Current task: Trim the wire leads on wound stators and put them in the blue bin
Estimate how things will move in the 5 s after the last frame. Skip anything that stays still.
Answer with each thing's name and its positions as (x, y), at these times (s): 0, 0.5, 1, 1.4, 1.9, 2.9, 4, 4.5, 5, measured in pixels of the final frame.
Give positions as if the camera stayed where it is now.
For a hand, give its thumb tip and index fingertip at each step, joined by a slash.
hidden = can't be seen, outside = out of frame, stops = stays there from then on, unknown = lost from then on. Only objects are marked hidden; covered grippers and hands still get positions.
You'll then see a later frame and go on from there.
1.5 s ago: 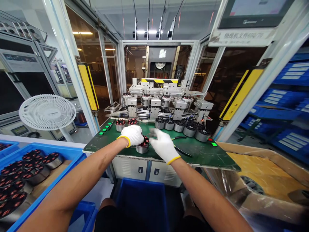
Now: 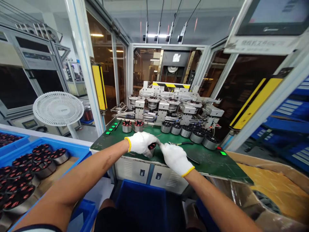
left hand: (149, 155)/(160, 144) (154, 154)/(158, 142) (150, 152)/(160, 142) (156, 155)/(160, 144) (157, 153)/(160, 146) (158, 153)/(161, 145) (148, 163)/(155, 159) (157, 140)/(160, 141) (156, 152)/(157, 149)
right hand: (167, 149)/(164, 148) (173, 154)/(168, 146) (149, 161)/(145, 156) (165, 142)/(159, 143) (166, 153)/(164, 155) (170, 155)/(169, 156) (167, 147)/(165, 148) (163, 159)/(162, 160) (162, 163)/(160, 162)

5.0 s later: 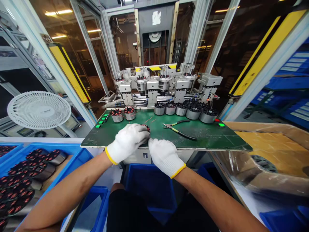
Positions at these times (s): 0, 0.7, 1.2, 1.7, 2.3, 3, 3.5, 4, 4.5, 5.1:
left hand: (146, 137)/(148, 134) (147, 138)/(150, 136) (150, 135)/(150, 134) (149, 138)/(150, 131) (148, 142)/(146, 122) (148, 139)/(147, 124) (147, 140)/(147, 124) (148, 141)/(147, 125) (141, 142)/(149, 127) (147, 136)/(147, 117)
right hand: (156, 147)/(155, 145) (159, 128)/(152, 124) (151, 148)/(148, 149) (162, 135)/(158, 134) unknown

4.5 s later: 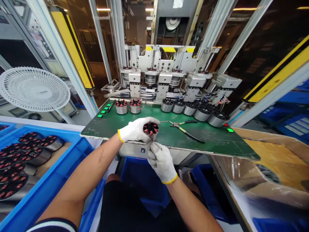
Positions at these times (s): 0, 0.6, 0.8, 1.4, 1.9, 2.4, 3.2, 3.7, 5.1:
left hand: (148, 139)/(158, 124) (157, 133)/(157, 112) (163, 133)/(146, 124) (153, 138)/(160, 124) (151, 138)/(160, 128) (161, 129)/(158, 126) (158, 137)/(159, 124) (158, 136)/(160, 126) (159, 150)/(160, 149)
right hand: (152, 143)/(148, 148) (156, 174)/(154, 179) (160, 174)/(157, 176) (161, 139)/(159, 138) (177, 133)/(178, 134) (156, 115)/(158, 115) (155, 147)/(155, 148) (167, 127)/(161, 126) (167, 134)/(162, 130)

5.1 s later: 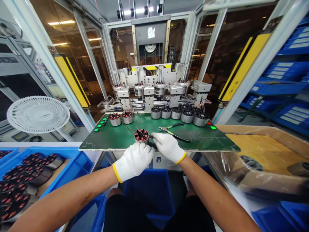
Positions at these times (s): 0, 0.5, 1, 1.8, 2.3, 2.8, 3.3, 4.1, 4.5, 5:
left hand: (147, 153)/(149, 152) (140, 152)/(149, 148) (142, 136)/(149, 136) (143, 145)/(146, 142) (143, 146)/(148, 141) (147, 140)/(146, 140) (147, 140)/(148, 139) (148, 143)/(147, 140) (144, 146)/(145, 128) (146, 143)/(143, 129)
right hand: (154, 138)/(150, 135) (154, 140)/(152, 137) (156, 145)/(155, 145) (152, 153)/(150, 151) (152, 136)/(150, 128) (149, 151)/(149, 153) (151, 147)/(153, 150) (157, 145)/(158, 147) (129, 182)/(121, 166) (152, 139)/(153, 139)

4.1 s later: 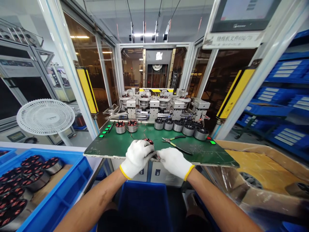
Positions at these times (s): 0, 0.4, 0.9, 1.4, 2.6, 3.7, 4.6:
left hand: (153, 153)/(152, 150) (149, 156)/(150, 138) (150, 153)/(147, 139) (151, 154)/(148, 139) (145, 156)/(151, 142) (151, 154)/(148, 140) (150, 153)/(150, 143)
right hand: (161, 156)/(161, 157) (135, 192)/(127, 174) (157, 150)/(157, 149) (159, 148)/(158, 148) (149, 156)/(147, 162) (161, 147)/(160, 148) (150, 143)/(143, 145)

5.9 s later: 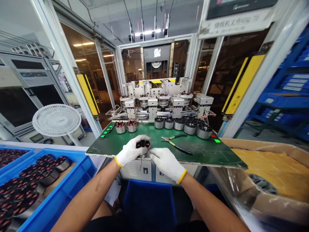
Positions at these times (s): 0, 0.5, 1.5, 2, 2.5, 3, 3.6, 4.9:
left hand: (146, 149)/(150, 141) (144, 152)/(151, 149) (145, 167)/(150, 166) (142, 144)/(144, 145) (148, 140)/(150, 139) (144, 155)/(148, 150) (148, 149)/(147, 149) (148, 152)/(147, 144)
right hand: (151, 155)/(151, 160) (149, 155)/(151, 160) (153, 149)/(153, 147) (153, 156)/(154, 155) (151, 162)/(151, 161) (148, 165)/(149, 165) (150, 163)/(150, 163) (157, 147)/(156, 147)

